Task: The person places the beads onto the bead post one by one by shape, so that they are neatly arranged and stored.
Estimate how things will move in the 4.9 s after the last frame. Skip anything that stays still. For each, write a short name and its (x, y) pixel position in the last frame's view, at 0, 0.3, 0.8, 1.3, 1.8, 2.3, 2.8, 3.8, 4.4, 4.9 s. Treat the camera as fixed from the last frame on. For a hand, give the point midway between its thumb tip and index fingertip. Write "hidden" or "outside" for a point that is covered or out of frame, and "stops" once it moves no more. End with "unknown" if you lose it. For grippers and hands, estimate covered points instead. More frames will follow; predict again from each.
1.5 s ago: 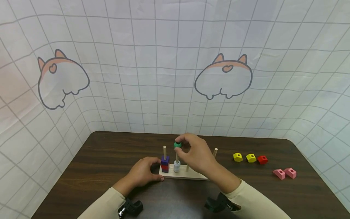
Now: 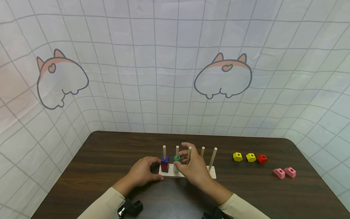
yellow pentagon bead: (237, 156) (237, 156) (237, 156) (237, 156) (237, 156) (238, 157) (238, 156) (226, 157) (223, 145) (220, 139)
right hand: (178, 152) (179, 155) (187, 165) (204, 172) (220, 166) (231, 155) (231, 154) (224, 153) (221, 144) (219, 138)

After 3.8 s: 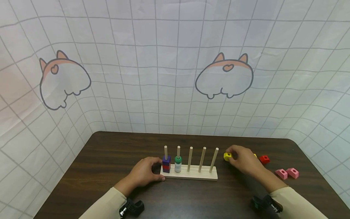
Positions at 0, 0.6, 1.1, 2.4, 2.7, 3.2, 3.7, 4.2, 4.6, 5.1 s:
yellow pentagon bead: (227, 157) (224, 145) (221, 139) (202, 139) (197, 140) (191, 144) (190, 149) (190, 150) (190, 153) (190, 161)
right hand: (225, 154) (222, 144) (220, 138) (202, 139) (197, 140) (192, 143) (190, 148) (190, 146) (192, 147) (193, 150)

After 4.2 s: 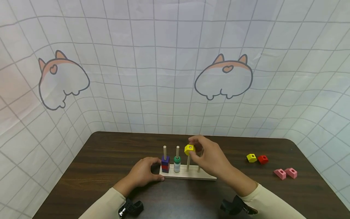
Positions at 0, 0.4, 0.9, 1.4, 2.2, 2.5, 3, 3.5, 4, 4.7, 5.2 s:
yellow pentagon bead: (189, 150) (189, 153) (189, 161) (188, 167) stops
yellow pentagon bead: (252, 158) (252, 158) (252, 158) (252, 158) (252, 158) (252, 158) (252, 158) (252, 158) (248, 159) (239, 154) (234, 149)
right hand: (189, 146) (190, 147) (192, 150) (191, 157) (195, 164) (202, 171) (224, 167) (243, 154) (244, 156) (237, 153) (233, 148)

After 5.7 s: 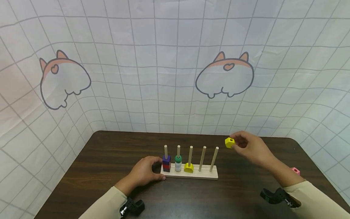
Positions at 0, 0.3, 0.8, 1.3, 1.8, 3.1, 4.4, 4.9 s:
yellow pentagon bead: (230, 142) (227, 140) (220, 138) (210, 138) (201, 139) (191, 147) (190, 160) (190, 162)
right hand: (230, 141) (226, 140) (220, 137) (211, 138) (202, 138) (191, 146) (192, 158) (191, 159)

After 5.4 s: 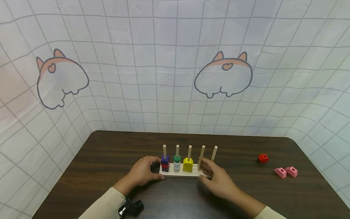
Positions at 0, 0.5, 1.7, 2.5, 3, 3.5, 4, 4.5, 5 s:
red pentagon bead: (263, 158) (263, 158) (263, 158) (261, 159) (253, 157) (244, 151) (239, 146) (234, 143) (229, 142)
right hand: (198, 164) (213, 170) (256, 154) (257, 156) (250, 155) (240, 149) (236, 145) (232, 142) (227, 140)

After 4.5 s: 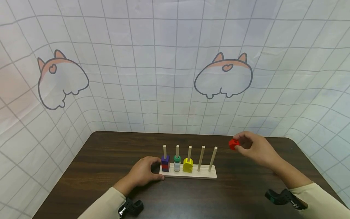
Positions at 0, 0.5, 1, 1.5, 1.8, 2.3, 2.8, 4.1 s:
red pentagon bead: (234, 144) (228, 142) (221, 140) (213, 140) (208, 140) (200, 141) (193, 143) (189, 153)
right hand: (232, 143) (227, 141) (220, 139) (212, 139) (208, 139) (201, 140) (194, 141) (190, 151)

